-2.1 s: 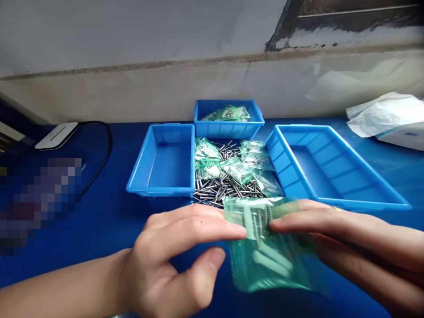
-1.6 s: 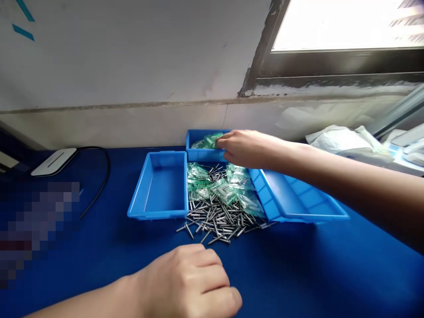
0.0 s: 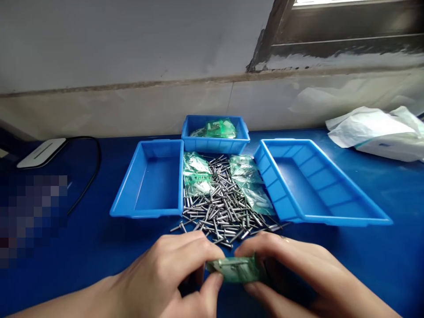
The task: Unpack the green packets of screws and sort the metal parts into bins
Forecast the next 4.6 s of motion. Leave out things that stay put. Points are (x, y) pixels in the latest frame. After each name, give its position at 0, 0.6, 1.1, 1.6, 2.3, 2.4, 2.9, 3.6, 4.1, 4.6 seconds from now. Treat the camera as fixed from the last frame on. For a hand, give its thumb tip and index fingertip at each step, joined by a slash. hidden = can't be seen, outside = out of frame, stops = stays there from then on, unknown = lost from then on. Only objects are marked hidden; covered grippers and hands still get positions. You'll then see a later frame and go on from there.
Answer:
green packet of screws and anchors: (235, 269) (246, 288) (241, 275) (242, 283) (241, 278) (242, 276) (256, 303) (240, 283) (247, 275) (257, 268)
left hand: (209, 265)/(216, 291) (214, 270)/(222, 301) (231, 266)/(223, 283) (235, 262)/(224, 284) (223, 264)/(227, 284) (219, 263)/(225, 285) outside/(242, 293) (243, 285)/(226, 298) (233, 282)/(226, 294) outside/(247, 298)

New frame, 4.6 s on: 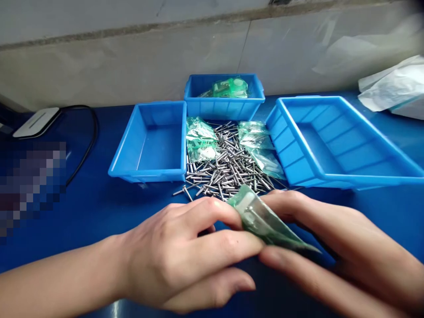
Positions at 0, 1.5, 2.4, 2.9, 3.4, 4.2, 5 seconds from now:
green packet of screws and anchors: (268, 223) (248, 248) (244, 229) (246, 228) (259, 221) (258, 231) (253, 228)
left hand: (248, 276)/(253, 251) (231, 245)/(263, 235) (243, 264)/(274, 254) (249, 264)/(268, 250) (221, 234)/(247, 242) (217, 225)/(238, 236) (227, 231)/(239, 235)

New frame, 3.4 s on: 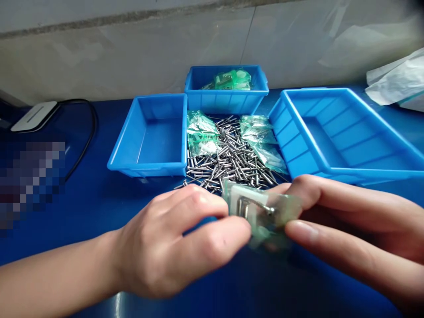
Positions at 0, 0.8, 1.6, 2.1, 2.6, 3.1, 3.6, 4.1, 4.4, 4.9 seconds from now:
green packet of screws and anchors: (260, 215) (259, 225) (254, 222) (253, 213) (250, 208) (248, 217) (247, 229) (265, 233) (278, 232) (269, 255)
left hand: (221, 228)/(248, 235) (217, 219)/(239, 229) (228, 224)/(239, 229) (224, 214)/(240, 214) (220, 218)/(240, 220) (227, 223)/(232, 233) (240, 262)/(250, 264) (226, 230)/(240, 246) (222, 213)/(219, 235) (237, 233)/(230, 241)
right hand: (267, 223)/(277, 244) (273, 223)/(286, 245) (254, 249)/(245, 206) (253, 223)/(232, 191) (255, 221)/(245, 197) (236, 210)/(270, 219) (219, 279)/(217, 229) (239, 254)/(261, 246) (251, 245)/(285, 247) (237, 276)/(239, 227)

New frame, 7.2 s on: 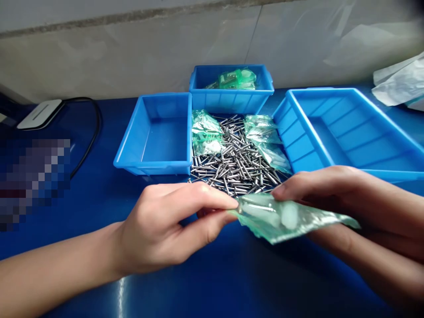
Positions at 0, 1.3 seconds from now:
green packet of screws and anchors: (286, 218) (262, 229)
left hand: (232, 217)/(236, 214) (240, 243)/(252, 254)
right hand: (275, 215)/(270, 213) (251, 264)/(232, 237)

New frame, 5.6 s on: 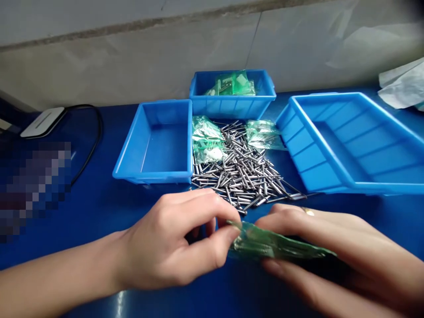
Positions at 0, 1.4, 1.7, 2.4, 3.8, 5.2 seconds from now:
green packet of screws and anchors: (275, 245) (260, 223) (256, 227) (255, 232) (262, 237) (256, 243)
left hand: (226, 215)/(228, 240) (235, 220)/(231, 240) (256, 243)/(232, 249) (254, 259)/(227, 257) (264, 252)/(221, 258) (250, 255)/(244, 259)
right hand: (249, 280)/(236, 219) (258, 242)/(229, 201) (262, 246)/(234, 205) (262, 247)/(230, 213) (267, 254)/(233, 200) (255, 266)/(243, 257)

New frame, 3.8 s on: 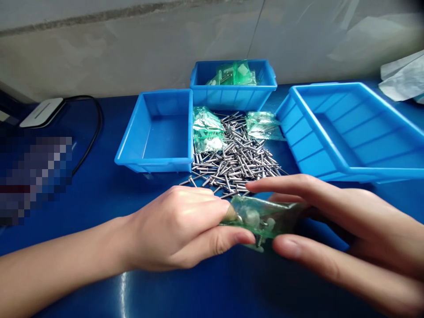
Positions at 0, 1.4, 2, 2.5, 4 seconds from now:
green packet of screws and anchors: (260, 219) (254, 226) (256, 227) (320, 258) (267, 229)
left hand: (261, 230)/(221, 240) (248, 234)/(242, 241) (224, 235)/(231, 256) (270, 249)/(256, 224) (246, 219)/(252, 218)
right hand: (264, 234)/(233, 186) (252, 247)/(241, 240) (270, 234)/(280, 262) (278, 246)/(252, 239) (265, 247)/(255, 211)

